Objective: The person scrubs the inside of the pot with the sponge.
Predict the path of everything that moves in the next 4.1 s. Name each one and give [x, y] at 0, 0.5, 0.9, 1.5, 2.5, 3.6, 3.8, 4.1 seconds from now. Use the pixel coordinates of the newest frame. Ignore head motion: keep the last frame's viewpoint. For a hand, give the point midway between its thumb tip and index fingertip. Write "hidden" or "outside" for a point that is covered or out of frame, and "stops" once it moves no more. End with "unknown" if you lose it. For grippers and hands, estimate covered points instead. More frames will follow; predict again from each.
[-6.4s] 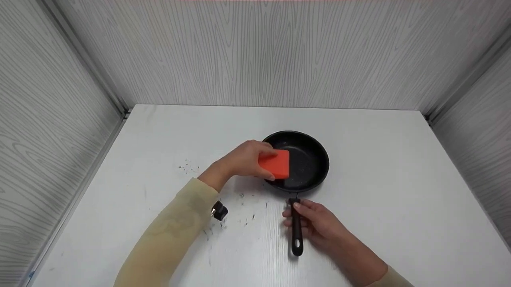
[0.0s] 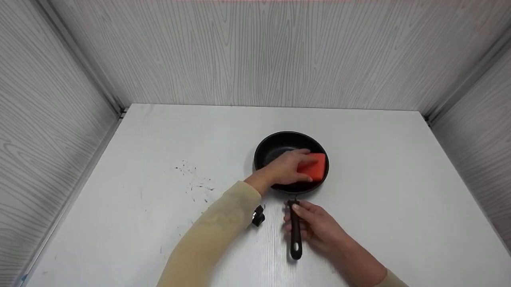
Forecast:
orange sponge: [311, 167] [312, 159] [312, 158] [312, 156] [308, 151] [295, 143] [293, 143] [290, 142]
left hand: [311, 165] [312, 159] [312, 158] [310, 156] [305, 146] [292, 138] [290, 137] [286, 136]

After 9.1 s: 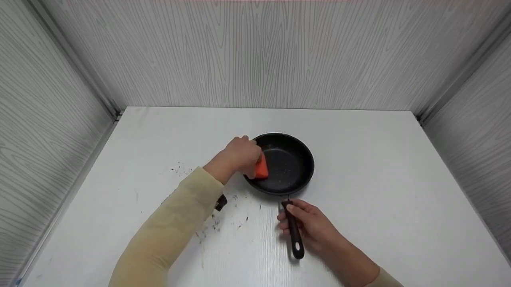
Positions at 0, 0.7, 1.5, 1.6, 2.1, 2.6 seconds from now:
orange sponge: [259, 166] [259, 173] [263, 179] [263, 179] [266, 181] [270, 182]
left hand: [250, 165] [252, 171] [260, 175] [261, 176] [263, 177] [266, 177]

